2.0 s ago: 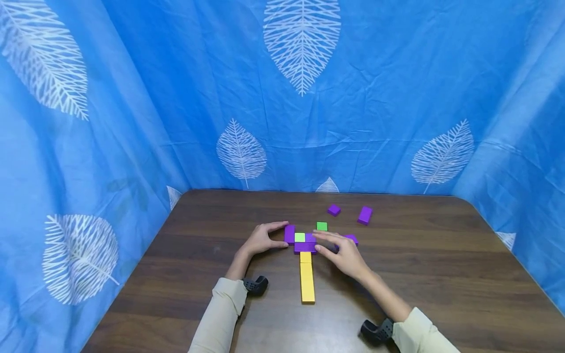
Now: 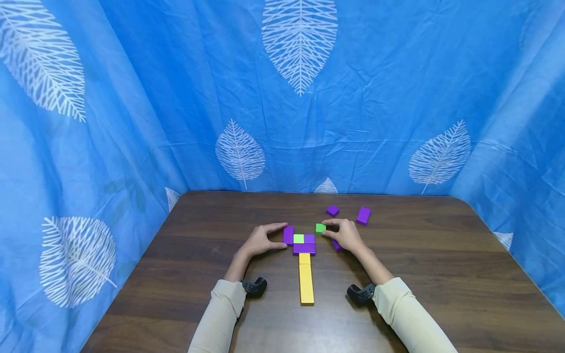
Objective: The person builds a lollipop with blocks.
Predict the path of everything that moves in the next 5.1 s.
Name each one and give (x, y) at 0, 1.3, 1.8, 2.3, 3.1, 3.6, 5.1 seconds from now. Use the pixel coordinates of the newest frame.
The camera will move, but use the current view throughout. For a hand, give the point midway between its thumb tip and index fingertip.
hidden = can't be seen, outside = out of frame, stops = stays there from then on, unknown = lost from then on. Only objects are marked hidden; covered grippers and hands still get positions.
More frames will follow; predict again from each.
green square block: (320, 228) (299, 228) stops
right hand: (324, 228) (303, 226) (302, 228) (302, 229) (302, 229) (302, 229) (328, 202)

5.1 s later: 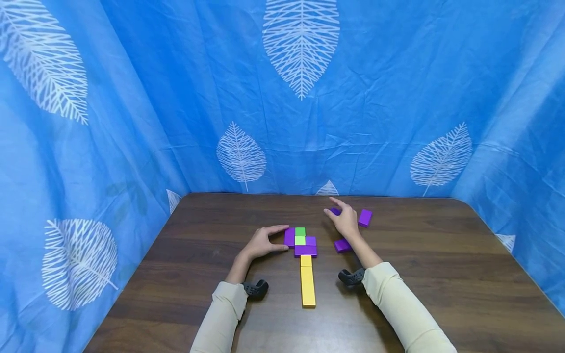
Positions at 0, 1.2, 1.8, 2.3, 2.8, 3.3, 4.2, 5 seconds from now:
small purple square block: (335, 211) (333, 212) (331, 215) (324, 215) (316, 221) (312, 226) (310, 230) (310, 231)
right hand: (329, 204) (337, 212) (335, 214) (326, 214) (317, 220) (313, 225) (313, 229) unknown

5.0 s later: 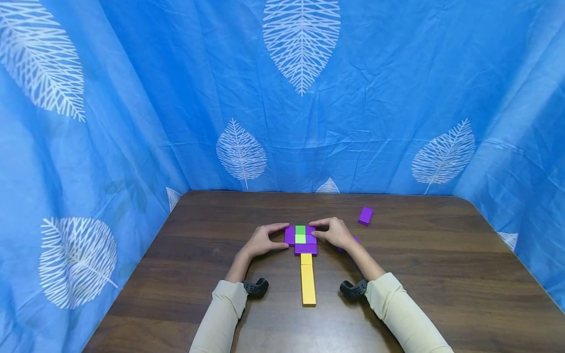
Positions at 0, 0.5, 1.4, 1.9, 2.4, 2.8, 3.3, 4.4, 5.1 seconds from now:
purple rectangular block: (348, 243) (348, 243) (348, 243) (348, 243) (348, 243) (347, 244) (347, 244) (330, 219) (307, 210)

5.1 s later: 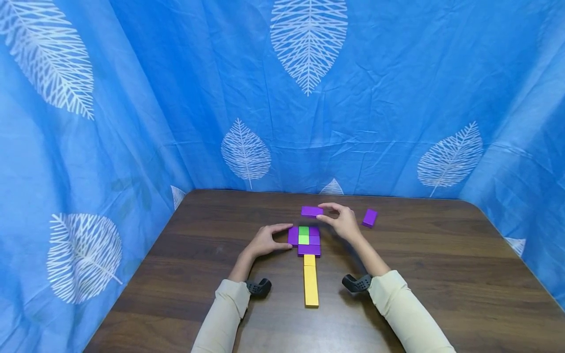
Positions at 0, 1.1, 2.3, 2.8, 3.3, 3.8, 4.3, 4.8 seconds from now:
purple rectangular block: (312, 211) (310, 220) stops
right hand: (320, 212) (317, 220) (317, 222) (317, 222) (317, 222) (321, 219) (338, 219) (375, 211)

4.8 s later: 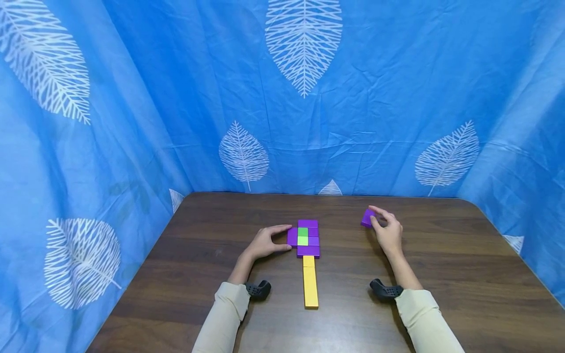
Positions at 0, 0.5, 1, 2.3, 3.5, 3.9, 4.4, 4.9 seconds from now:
purple rectangular block: (367, 218) (367, 218) (368, 218) (368, 217) (335, 219) (326, 229) (325, 233) (324, 235)
right hand: (373, 212) (376, 213) (373, 218) (374, 218) (339, 220) (330, 229) (328, 234) unknown

